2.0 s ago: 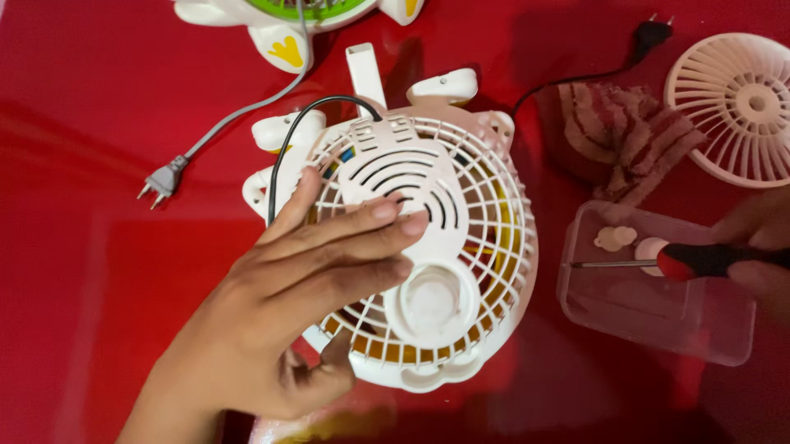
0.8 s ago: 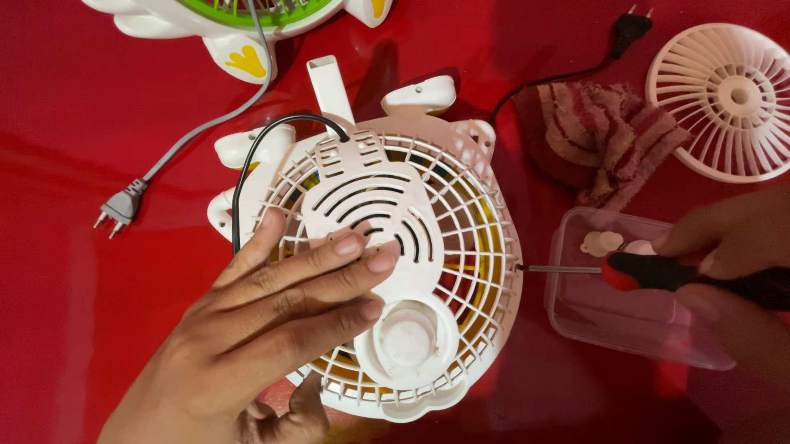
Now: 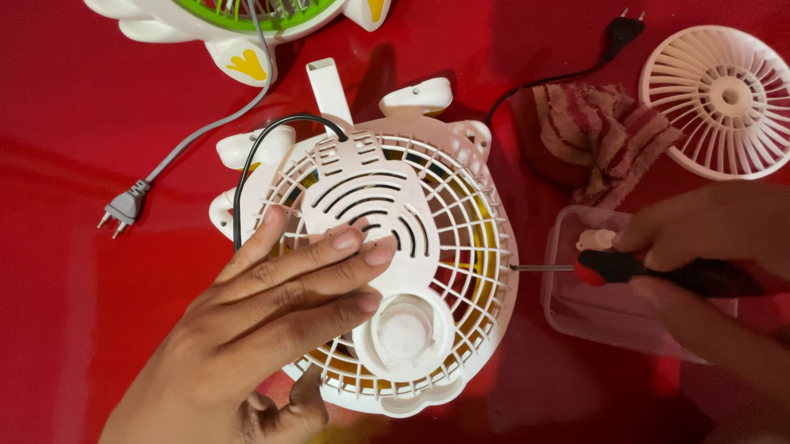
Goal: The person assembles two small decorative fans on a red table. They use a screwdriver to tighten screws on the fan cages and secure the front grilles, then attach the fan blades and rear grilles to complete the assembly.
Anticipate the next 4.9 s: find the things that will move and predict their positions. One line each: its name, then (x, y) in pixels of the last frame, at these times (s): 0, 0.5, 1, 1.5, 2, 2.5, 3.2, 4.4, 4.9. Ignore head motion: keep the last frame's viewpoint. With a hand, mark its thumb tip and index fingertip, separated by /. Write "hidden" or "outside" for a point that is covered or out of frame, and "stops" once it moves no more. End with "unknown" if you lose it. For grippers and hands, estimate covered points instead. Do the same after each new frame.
yellow and blue cartoon fan with white rear cage: (374, 261) (370, 266) (365, 275) (366, 280) (368, 312) (378, 304) (375, 271) (390, 277) (386, 269)
red and black screwdriver: (620, 268) (569, 274) (585, 235) (582, 242) (561, 294) (583, 309) (574, 274) (584, 285) (605, 281)
left hand: (316, 383)/(366, 313) (308, 382)/(360, 307) (376, 366)/(350, 303) (394, 363)/(351, 306) (431, 376)/(401, 286) (506, 334)/(529, 213) (603, 339)/(608, 272) (606, 357)/(636, 290) (587, 346)/(631, 309)
right hand: (636, 278)/(638, 268) (551, 309)/(563, 259) (570, 261)/(599, 198) (552, 262)/(578, 208) (528, 325)/(560, 276) (575, 351)/(550, 273) (529, 295)/(596, 241) (514, 299)/(526, 142) (544, 308)/(537, 172)

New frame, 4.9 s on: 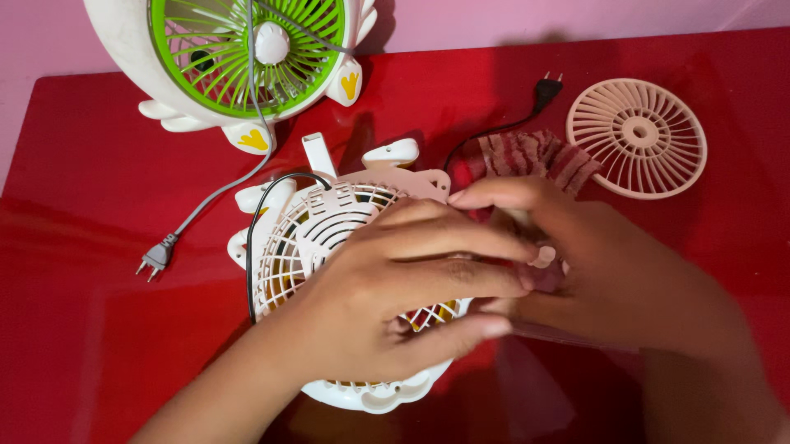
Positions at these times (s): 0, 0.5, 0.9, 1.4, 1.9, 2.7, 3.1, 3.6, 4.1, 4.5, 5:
red and black screwdriver: (518, 277) (518, 279) (516, 276) (512, 273) (506, 269) (510, 277) (512, 270) (508, 258) (525, 254) (516, 257) (498, 288)
left hand: (500, 320)/(516, 287) (478, 312)/(524, 296) (513, 328)/(526, 281) (517, 329)/(528, 266) (469, 304)/(501, 259) (516, 314)/(524, 266) (501, 312)/(518, 272) (481, 301)/(513, 278) (468, 261)/(494, 234) (446, 243)/(459, 219) (441, 244)/(454, 219)
right hand: (491, 310)/(471, 205) (496, 320)/(461, 198) (465, 307)/(453, 185) (480, 310)/(457, 161) (485, 308)/(460, 169) (495, 301)/(472, 183) (486, 300)/(478, 210) (506, 303)/(485, 202) (500, 276)/(512, 221) (496, 277)/(517, 237) (483, 303)/(489, 277)

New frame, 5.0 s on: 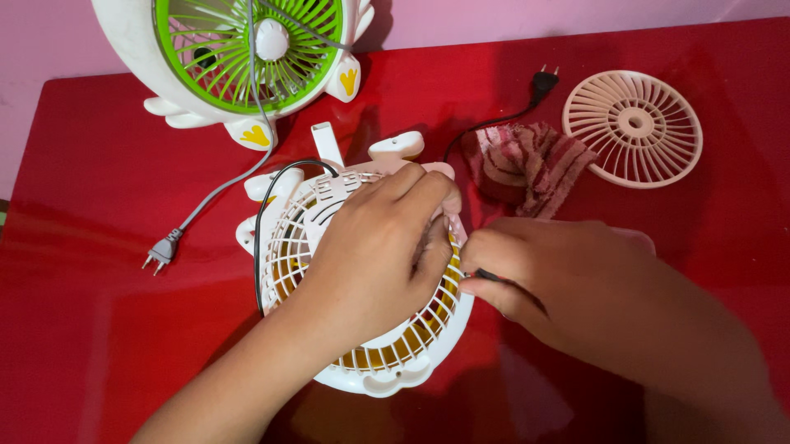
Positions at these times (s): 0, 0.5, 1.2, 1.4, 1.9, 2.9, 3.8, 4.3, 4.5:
yellow and blue cartoon fan with white rear cage: (363, 269) (362, 274) (362, 273) (362, 275) (365, 278) (365, 274) (366, 269) (379, 265) (378, 261)
red and black screwdriver: (491, 276) (500, 245) (484, 264) (482, 261) (483, 261) (498, 240) (583, 206) (605, 201) (581, 206)
left hand: (434, 233)/(446, 208) (433, 237)/(445, 199) (437, 239)/(446, 197) (435, 239)/(444, 207) (439, 239)/(450, 193) (437, 241)/(447, 208) (447, 245)/(427, 204) (437, 288)/(458, 248) (430, 292)/(455, 258)
right hand: (477, 291)/(483, 266) (486, 267)/(504, 222) (504, 282)/(510, 270) (488, 279)/(502, 263) (475, 273)/(490, 248) (486, 270)/(493, 252) (555, 229)/(568, 188) (575, 230)/(585, 200) (566, 237)/(584, 208)

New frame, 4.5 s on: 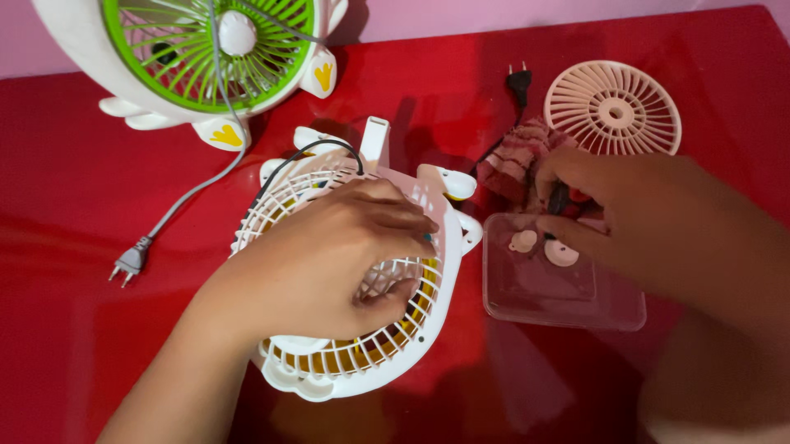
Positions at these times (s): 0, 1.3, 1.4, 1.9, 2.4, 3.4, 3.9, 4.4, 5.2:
yellow and blue cartoon fan with white rear cage: (346, 269) (349, 234) (348, 232) (349, 242) (336, 291) (334, 279) (268, 257) (287, 214) (300, 239)
red and black screwdriver: (558, 201) (561, 200) (555, 216) (569, 200) (494, 219) (471, 243) (458, 256) (516, 199) (511, 239)
left hand: (401, 299)/(427, 263) (379, 302)/(411, 256) (380, 302)/(410, 256) (384, 294)/(409, 261) (325, 251)/(340, 211) (256, 360)/(244, 240) (169, 294)/(131, 225) (163, 272)/(142, 221) (181, 248)/(184, 222)
right hand: (543, 234)/(561, 203) (530, 222)/(542, 192) (530, 238)/(545, 209) (552, 225)/(560, 184) (474, 243)/(471, 211) (462, 270)/(431, 217) (440, 288)/(410, 231) (467, 222)/(462, 188) (456, 275)/(422, 211)

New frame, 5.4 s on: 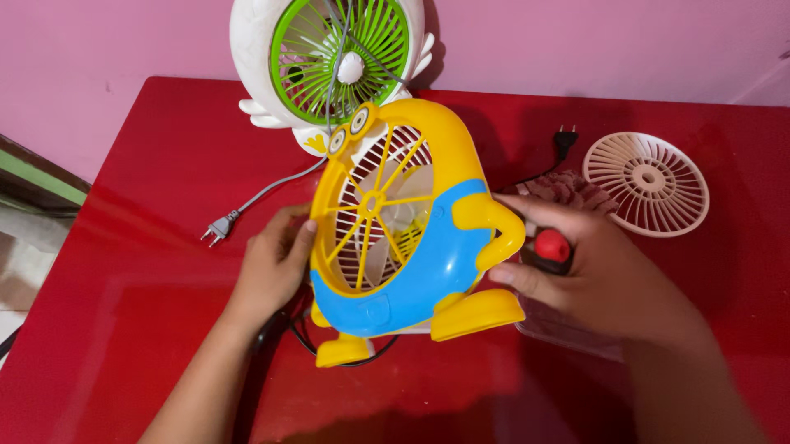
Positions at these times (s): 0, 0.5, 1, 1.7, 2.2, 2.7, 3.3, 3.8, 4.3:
yellow and blue cartoon fan with white rear cage: (397, 222) (402, 230) (387, 220) (382, 218) (383, 212) (393, 237) (383, 233) (395, 234) (439, 204)
red and black screwdriver: (551, 249) (517, 269) (497, 297) (505, 287) (523, 277) (600, 284) (482, 270) (505, 276) (542, 229)
left hand: (313, 223)/(314, 210) (330, 235)/(331, 202) (389, 322)/(377, 242) (386, 323)/(374, 242) (384, 321)/(365, 237) (332, 309)/(361, 253) (342, 289)/(329, 217) (343, 206)/(328, 143) (414, 171)/(400, 125)
right hand: (500, 278)/(485, 214) (455, 279)/(462, 189) (439, 307)/(454, 250) (447, 298)/(453, 257) (475, 291)/(462, 235) (601, 266)/(622, 242) (500, 304)/(571, 269) (528, 325)/(576, 303) (566, 268)/(569, 235)

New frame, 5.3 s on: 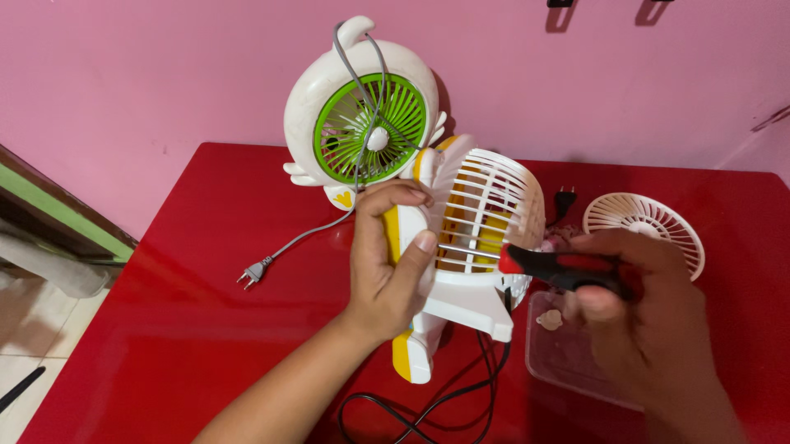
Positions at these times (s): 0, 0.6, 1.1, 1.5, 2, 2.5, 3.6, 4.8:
yellow and blue cartoon fan with white rear cage: (463, 247) (466, 245) (462, 242) (469, 244) (476, 247) (474, 243) (471, 245) (487, 232)
red and black screwdriver: (543, 265) (544, 275) (530, 263) (532, 263) (535, 271) (533, 268) (536, 272) (555, 279)
left hand: (431, 236)/(417, 199) (430, 234)/(416, 205) (426, 231)/(410, 200) (427, 232)/(411, 198) (429, 233)/(413, 201) (433, 234)/(414, 202) (437, 237)/(414, 202) (483, 270)/(435, 215)
right hand: (578, 287)/(590, 240) (560, 297)/(577, 255) (564, 304)/(582, 265) (567, 303)/(586, 266) (563, 287)/(563, 249) (573, 280)/(558, 239) (565, 299)/(566, 263) (618, 252)/(597, 256)

